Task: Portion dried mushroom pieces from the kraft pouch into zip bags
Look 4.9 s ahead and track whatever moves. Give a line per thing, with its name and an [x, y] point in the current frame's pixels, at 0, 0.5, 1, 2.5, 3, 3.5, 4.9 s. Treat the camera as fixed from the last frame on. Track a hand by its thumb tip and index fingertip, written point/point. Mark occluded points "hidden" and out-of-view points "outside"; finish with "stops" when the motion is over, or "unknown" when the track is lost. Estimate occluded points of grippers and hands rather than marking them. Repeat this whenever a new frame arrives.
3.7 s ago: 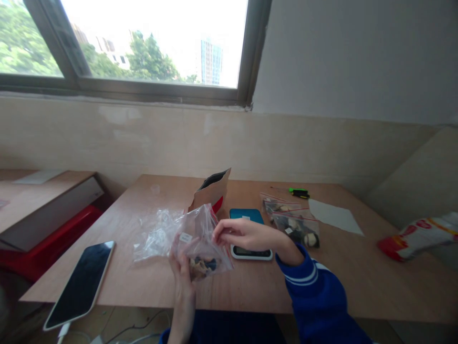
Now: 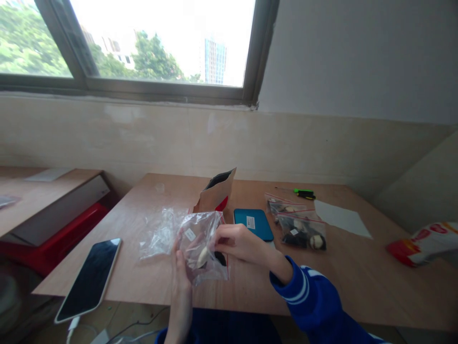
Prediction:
clear zip bag with red seal: [202, 247] [198, 247] [202, 252] [168, 231] stops
clear zip bag with red seal: [303, 234] [303, 234] [303, 234] [303, 234] [303, 234] [302, 230] [245, 260]
pale and dark dried mushroom pieces: [209, 257] [199, 271] [201, 277] [217, 175] hidden hidden hidden
left hand: [180, 247]/[178, 232] [176, 252]/[176, 234] [179, 251]/[180, 235] [167, 225]/[169, 217] [175, 230]/[172, 222] [177, 243]/[179, 235] [242, 276]/[242, 274]
right hand: [211, 250]/[210, 251] [200, 261]/[191, 259] [202, 275]/[195, 275] [224, 178]/[224, 176] [232, 176]/[225, 170] [290, 228]/[290, 219] [254, 274]/[243, 277]

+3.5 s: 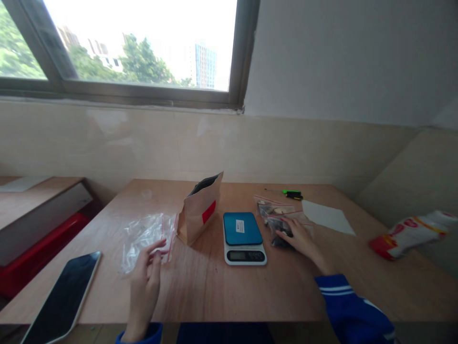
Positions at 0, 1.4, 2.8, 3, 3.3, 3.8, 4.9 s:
clear zip bag with red seal: [290, 231] [231, 267] [255, 276] [243, 282] [231, 275] [232, 280] [202, 271]
round pale and dark mushroom pieces: hidden hidden hidden [243, 307] [224, 299] [224, 306] [196, 295]
left hand: [160, 253]/[163, 244] [227, 285]/[228, 282] unknown
right hand: [279, 230]/[279, 221] [239, 282]/[227, 286] [280, 263]/[277, 266] [266, 262]/[265, 261] [252, 272]/[252, 267] [233, 285]/[228, 266] [208, 173]/[209, 180]

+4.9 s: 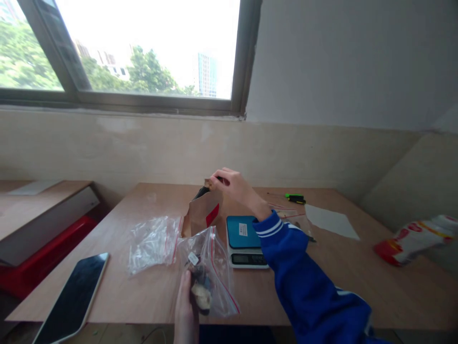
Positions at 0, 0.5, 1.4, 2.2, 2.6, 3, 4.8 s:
clear zip bag with red seal: [207, 272] [206, 271] [218, 274] [204, 267] [199, 268] [201, 268] [202, 261]
long dark dried mushroom piece: hidden hidden [220, 266] [225, 200] [210, 181] [209, 188] hidden
round pale and dark mushroom pieces: [201, 296] [200, 295] [214, 299] [202, 294] [196, 293] [198, 293] [206, 284]
left hand: [189, 272]/[196, 267] [188, 270]/[195, 265] [201, 279]/[197, 271] [188, 270]/[198, 261] [182, 271]/[191, 259] [183, 271]/[192, 260] [185, 265]/[189, 252]
right hand: [213, 177]/[214, 184] [216, 186]/[211, 183] [215, 272]/[210, 262] [229, 197]/[231, 189] [212, 182]/[213, 179] [216, 190]/[213, 189] [210, 256]/[209, 257]

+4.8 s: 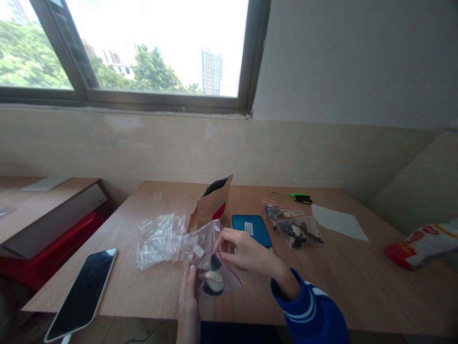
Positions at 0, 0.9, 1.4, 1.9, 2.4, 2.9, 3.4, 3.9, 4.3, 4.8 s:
clear zip bag with red seal: [210, 259] [209, 256] [216, 264] [203, 265] [191, 264] [162, 232] [163, 236] [164, 241] stops
clear zip bag with red seal: [300, 229] [300, 229] [300, 229] [300, 229] [300, 229] [300, 229] [298, 231] [297, 245] [253, 297] [251, 287]
round pale and dark mushroom pieces: [213, 282] [206, 280] [213, 286] [224, 239] [217, 183] hidden hidden hidden hidden hidden
left hand: [193, 263]/[196, 250] [191, 263]/[188, 248] [200, 268]/[198, 250] [179, 266]/[177, 247] [166, 268]/[159, 250] [151, 228]/[133, 225] unknown
right hand: [217, 254]/[216, 255] [228, 225]/[223, 229] [212, 283]/[200, 279] [227, 240]/[220, 230] [221, 182]/[217, 175] [226, 192]/[219, 187] [288, 238]/[289, 223] [304, 246]/[299, 245] [265, 298]/[262, 309] [271, 308]/[252, 296]

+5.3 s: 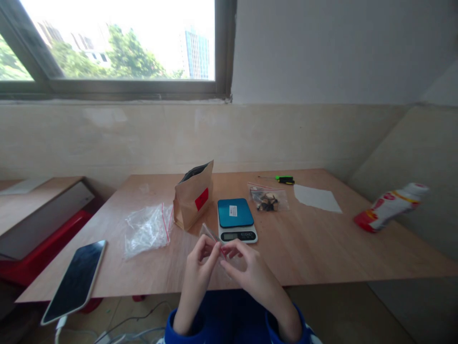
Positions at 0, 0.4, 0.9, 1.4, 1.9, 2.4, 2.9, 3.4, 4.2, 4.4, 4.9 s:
clear zip bag with red seal: [215, 244] [219, 248] [243, 242] [240, 248] [229, 245] [227, 246] [208, 239] [188, 238] [190, 233] [192, 237] [183, 237]
tan dried mushroom strip: hidden hidden hidden hidden hidden [224, 237] [225, 237] [206, 161] hidden hidden hidden
left hand: [221, 245]/[219, 253] [222, 247]/[222, 255] [229, 256]/[226, 268] [219, 248]/[223, 234] [212, 238]/[217, 232] [213, 240]/[220, 233] [190, 234]/[200, 233] [173, 236]/[184, 233] [174, 237]/[187, 230] [175, 238]/[187, 232] [160, 239]/[177, 230]
right hand: [222, 259]/[221, 253] [227, 252]/[226, 256] [265, 230]/[263, 232] [264, 227]/[261, 232] [243, 238]/[244, 236] [223, 244]/[226, 237] [225, 243]/[230, 242] [209, 160]/[211, 156] [199, 227]/[194, 231] [190, 239]/[189, 237] [202, 203]/[200, 196]

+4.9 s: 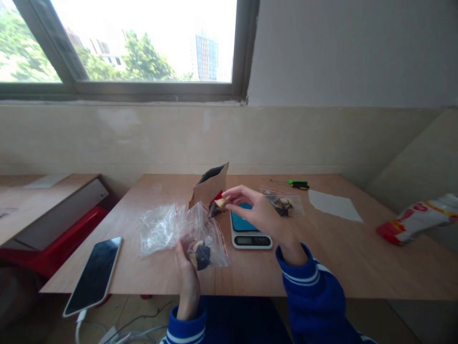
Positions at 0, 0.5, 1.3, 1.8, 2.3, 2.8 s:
tan and black dried mushroom piece: [218, 206] [214, 166] hidden hidden hidden hidden
pale dried mushroom slice: hidden hidden hidden [205, 247] [217, 176] hidden
right hand: [224, 206]/[221, 198] [222, 163]/[215, 163] [212, 226]/[209, 228] [203, 247]/[208, 244] [221, 173]/[224, 173] [216, 185]/[212, 185]

